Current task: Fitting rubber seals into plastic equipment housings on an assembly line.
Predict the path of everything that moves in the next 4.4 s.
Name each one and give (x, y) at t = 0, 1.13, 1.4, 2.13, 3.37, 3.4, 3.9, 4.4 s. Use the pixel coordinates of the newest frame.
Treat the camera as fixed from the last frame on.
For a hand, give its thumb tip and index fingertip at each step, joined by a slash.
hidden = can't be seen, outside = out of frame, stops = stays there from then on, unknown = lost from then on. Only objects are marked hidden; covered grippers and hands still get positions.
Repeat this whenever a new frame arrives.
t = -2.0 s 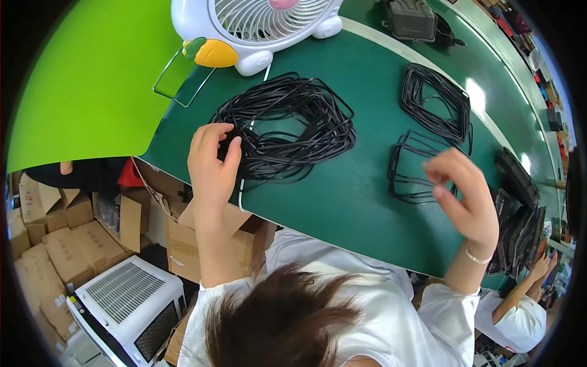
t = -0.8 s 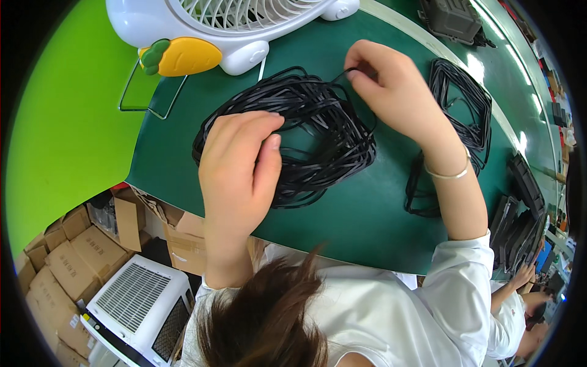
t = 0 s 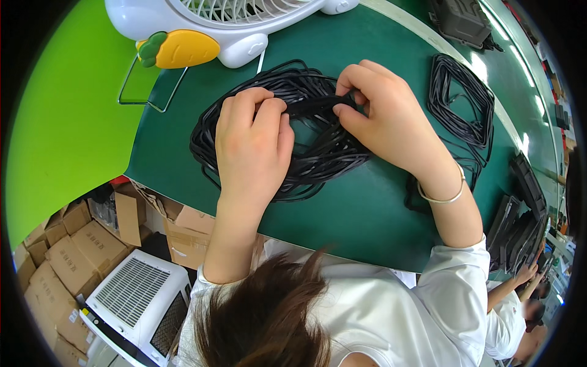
small bunch of black rubber seals: (316, 106) (292, 131) (290, 129) (322, 227) (442, 180) (442, 180) (448, 178) (459, 181)
left hand: (280, 121)/(280, 107) (218, 153)/(216, 138) (222, 152)/(218, 138) (276, 177)/(293, 144) (412, 157)/(424, 131) (410, 153)/(426, 126) (394, 152)/(408, 127) (411, 202)/(429, 165)
right hand: (344, 110)/(348, 93) (370, 124)/(364, 105) (363, 119)/(355, 99) (346, 263)/(337, 241) (482, 189)/(489, 177) (481, 188)/(489, 177) (468, 201)/(477, 187) (483, 187)/(493, 174)

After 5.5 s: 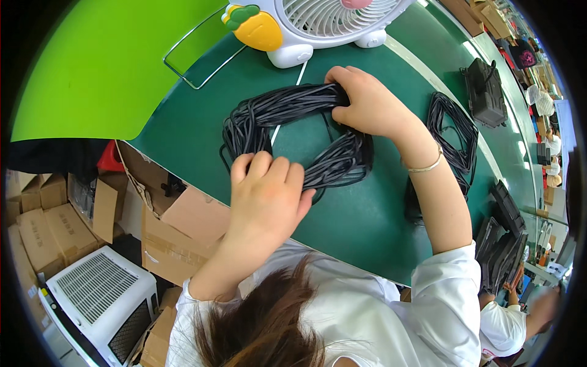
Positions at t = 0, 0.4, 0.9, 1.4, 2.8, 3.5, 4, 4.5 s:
thick bunch of black rubber seals: (295, 128) (295, 132) (308, 119) (224, 194) (424, 192) stops
large stack of black rubber seals: (453, 134) (453, 134) (453, 134) (453, 134) (453, 134) (426, 125) (423, 119) (410, 107)
left hand: (304, 193)/(294, 181) (291, 194)/(281, 165) (282, 161)/(269, 111) (181, 156)/(176, 151) (423, 154)/(432, 127) (419, 99)/(419, 92) (416, 82)/(421, 73) (394, 68)/(402, 60)
right hand: (337, 111)/(327, 83) (335, 101)/(339, 73) (351, 121)/(334, 100) (290, 221)/(291, 202) (453, 198)/(460, 189) (458, 194)/(462, 189) stops

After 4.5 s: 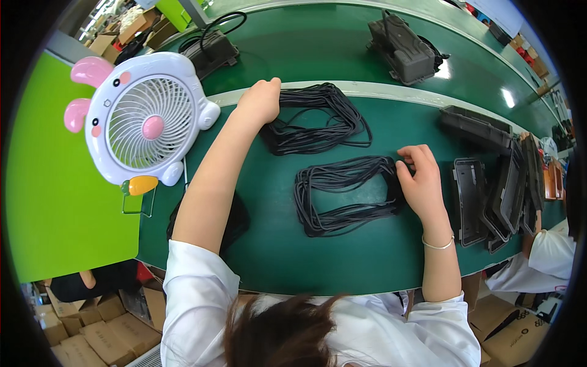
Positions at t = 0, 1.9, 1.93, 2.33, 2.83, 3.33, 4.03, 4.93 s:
left hand: (268, 103)/(271, 89) (323, 143)/(319, 119) (317, 142)/(312, 119) (294, 129)/(293, 123) (295, 135)/(298, 136) (299, 137)/(303, 138) (297, 139)/(300, 142) (288, 139)/(293, 143)
right hand: (399, 164)/(402, 155) (392, 149)/(392, 149) (391, 149)/(392, 149) (396, 147)/(396, 147) (414, 141)/(412, 140) (410, 148)/(410, 144) (403, 152)/(403, 147) (392, 154)/(387, 152)

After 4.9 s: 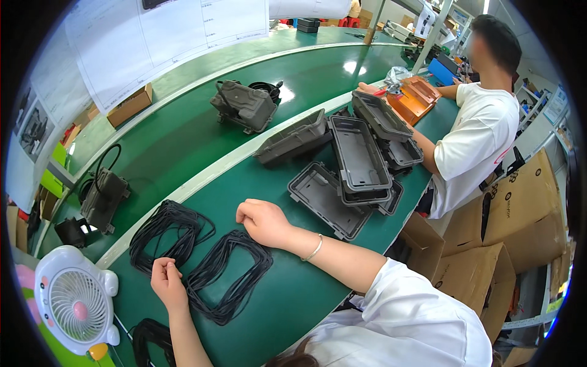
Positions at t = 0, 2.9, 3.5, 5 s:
right hand: (246, 218)/(241, 220) (254, 213)/(249, 214) (252, 212)/(248, 214) (300, 195)/(287, 248)

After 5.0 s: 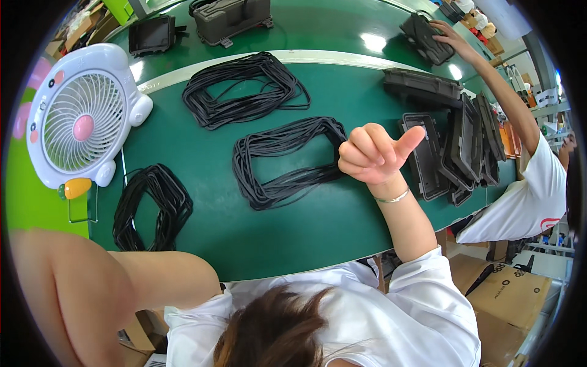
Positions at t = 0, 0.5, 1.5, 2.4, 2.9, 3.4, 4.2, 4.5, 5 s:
dark gray plastic housing cover: (152, 36) (152, 36) (152, 36) (152, 36) (152, 36) (152, 36) (152, 36) (184, 10) (200, 13)
right hand: (428, 129)/(394, 165) (442, 165)/(409, 208) (436, 202)/(402, 230) (451, 206)/(406, 217) (458, 216)/(401, 230) (349, 118)/(337, 164) (237, 8)/(240, 2) (235, 20)/(240, 8) (235, 34)/(238, 28)

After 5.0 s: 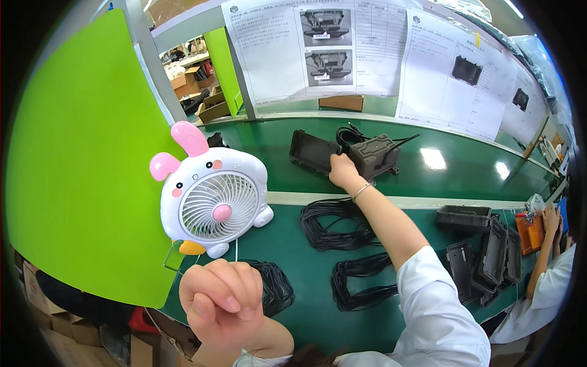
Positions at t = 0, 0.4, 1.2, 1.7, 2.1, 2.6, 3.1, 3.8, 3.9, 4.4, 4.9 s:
dark gray plastic housing cover: (314, 152) (371, 229) (370, 324) (381, 325) stops
single black rubber seal: hidden hidden hidden hidden hidden (393, 279) (384, 300) (377, 317) stops
left hand: (183, 301)/(225, 305) (188, 320)/(233, 319) (363, 351)/(374, 328) (345, 267)/(339, 263) (338, 262)/(333, 261) (396, 281)/(393, 276) (354, 290)/(357, 280) (336, 318)/(334, 303) (332, 320)/(329, 309) (338, 354)/(335, 360) (343, 349)/(335, 361)
right hand: (331, 170)/(333, 164) (403, 233)/(411, 243) (409, 305)/(412, 297) (404, 250)/(404, 247) (401, 255)/(401, 252) (381, 252)/(383, 238) (413, 301)/(416, 295) (414, 301)/(416, 297) (416, 296)/(419, 294) (415, 296)/(417, 294) (419, 294)/(412, 293)

